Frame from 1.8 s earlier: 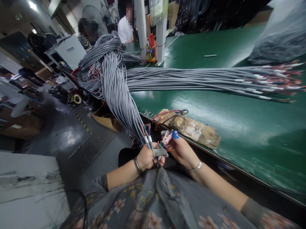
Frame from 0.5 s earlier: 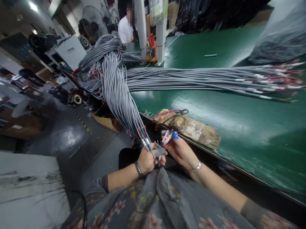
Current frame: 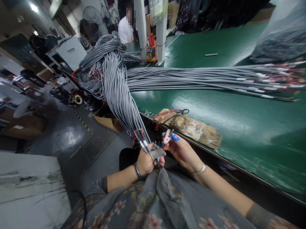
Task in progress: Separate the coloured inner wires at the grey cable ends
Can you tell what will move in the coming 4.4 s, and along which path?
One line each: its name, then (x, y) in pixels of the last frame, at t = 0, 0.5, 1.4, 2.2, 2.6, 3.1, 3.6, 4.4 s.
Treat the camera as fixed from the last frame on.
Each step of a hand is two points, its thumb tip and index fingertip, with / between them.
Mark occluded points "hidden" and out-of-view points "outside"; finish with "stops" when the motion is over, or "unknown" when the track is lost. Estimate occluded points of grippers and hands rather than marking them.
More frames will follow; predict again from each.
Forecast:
right hand: (172, 134)/(165, 136) (174, 133)/(163, 138) (172, 133)/(166, 135) (175, 132)/(165, 135) (173, 132)/(166, 134) (174, 134)/(167, 141) (172, 131)/(167, 133) (167, 145)/(164, 145)

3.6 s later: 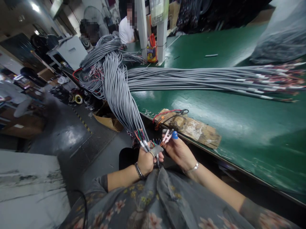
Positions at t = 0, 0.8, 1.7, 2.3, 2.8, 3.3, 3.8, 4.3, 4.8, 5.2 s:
bunch of grey cables with coloured wire ends: (146, 146) (144, 148) (146, 148) (145, 147) (144, 146) (152, 151) (143, 146) (147, 143) (150, 147) (162, 160)
left hand: (163, 144)/(159, 149) (160, 146)/(157, 152) (161, 148)/(158, 153) (161, 148)/(159, 153) (160, 148)/(158, 153) (171, 156)/(161, 158) (159, 145)/(159, 151) (164, 142)/(162, 148) (167, 149)/(163, 150) (177, 167)/(172, 163)
right hand: (172, 131)/(166, 133) (167, 144)/(164, 145) (161, 148)/(163, 149) (165, 141)/(167, 144) (163, 149)/(163, 150) (160, 148)/(164, 152) (170, 137)/(166, 142) (171, 133)/(164, 141) (173, 139)/(169, 143) (173, 160)/(171, 157)

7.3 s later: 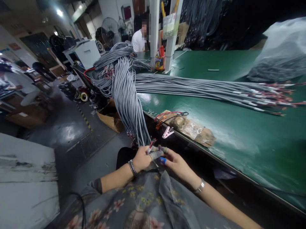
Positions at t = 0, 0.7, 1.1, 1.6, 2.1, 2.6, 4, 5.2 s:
bunch of grey cables with coloured wire ends: (150, 150) (150, 149) (143, 146) (141, 146) (145, 149) (144, 149) (151, 134) (148, 137)
left hand: (165, 154)/(161, 157) (165, 153)/(159, 161) (159, 144)/(156, 155) (156, 146)/(153, 156) (161, 152)/(156, 162) (160, 149)/(157, 160) (164, 143)/(161, 147) (165, 140)/(159, 148)
right hand: (159, 158)/(158, 153) (162, 146)/(163, 150) (161, 147)/(163, 152) (159, 150)/(160, 155) (158, 149)/(155, 146) (157, 146)/(157, 149) (174, 128)/(164, 133) (170, 129)/(165, 132)

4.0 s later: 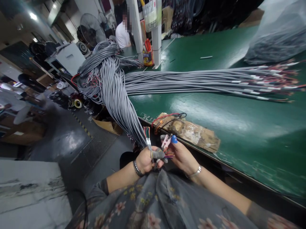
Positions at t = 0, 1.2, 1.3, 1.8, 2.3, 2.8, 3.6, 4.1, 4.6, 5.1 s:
bunch of grey cables with coloured wire ends: (149, 144) (147, 149) (148, 149) (143, 151) (145, 149) (146, 148) (143, 152) (145, 152) (143, 154) (141, 153)
left hand: (165, 153)/(162, 157) (165, 151)/(161, 159) (166, 152)/(162, 160) (162, 153)/(159, 162) (162, 151)/(161, 159) (164, 151)/(162, 159) (161, 151)/(160, 157) (163, 151)/(162, 157) (161, 154)/(160, 163) (158, 151)/(155, 158)
right hand: (173, 136)/(164, 141) (169, 138)/(164, 140) (169, 137)/(164, 139) (169, 138)/(165, 143) (172, 138)/(170, 146) (173, 136)/(163, 139) stops

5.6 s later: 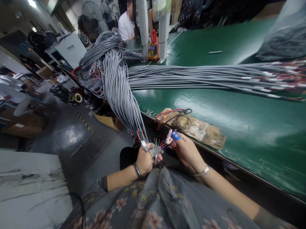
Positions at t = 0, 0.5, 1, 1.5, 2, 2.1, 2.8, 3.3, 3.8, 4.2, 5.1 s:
bunch of grey cables with coloured wire ends: (144, 146) (151, 146) (149, 143) (148, 144) (146, 150) (148, 151) (149, 151) (150, 145) (153, 144) (148, 148) (150, 144)
left hand: (163, 146)/(159, 153) (168, 149)/(163, 156) (168, 147)/(162, 154) (167, 146)/(161, 154) (165, 151)/(161, 160) (167, 152)/(162, 162) (169, 154)/(164, 164) (171, 149)/(167, 157) (174, 147)/(169, 155) (168, 151)/(164, 159) (170, 147)/(166, 154)
right hand: (173, 132)/(173, 141) (175, 133)/(168, 138) (174, 132)/(166, 134) (174, 132)/(166, 135) (174, 145)/(165, 148) (167, 152)/(166, 152) (166, 154)/(163, 151) (177, 132)/(167, 139) (175, 132)/(169, 138) stops

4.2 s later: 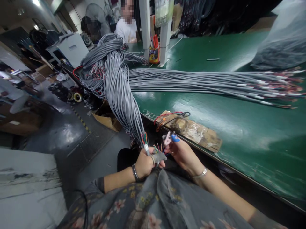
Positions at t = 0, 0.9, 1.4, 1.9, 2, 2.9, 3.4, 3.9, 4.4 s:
left hand: (166, 152)/(162, 160) (169, 149)/(164, 156) (165, 152)/(162, 158) (166, 148)/(162, 154) (166, 148)/(163, 153) (165, 150)/(162, 155) (167, 148)/(163, 154) (166, 149)/(163, 154) (164, 153)/(161, 160)
right hand: (172, 135)/(166, 141) (173, 136)/(167, 139) (174, 134)/(167, 139) (176, 134)/(165, 139) (176, 134)/(164, 137) (173, 136)/(166, 140) (175, 132)/(166, 136) (178, 133)/(166, 137) (168, 152)/(163, 152)

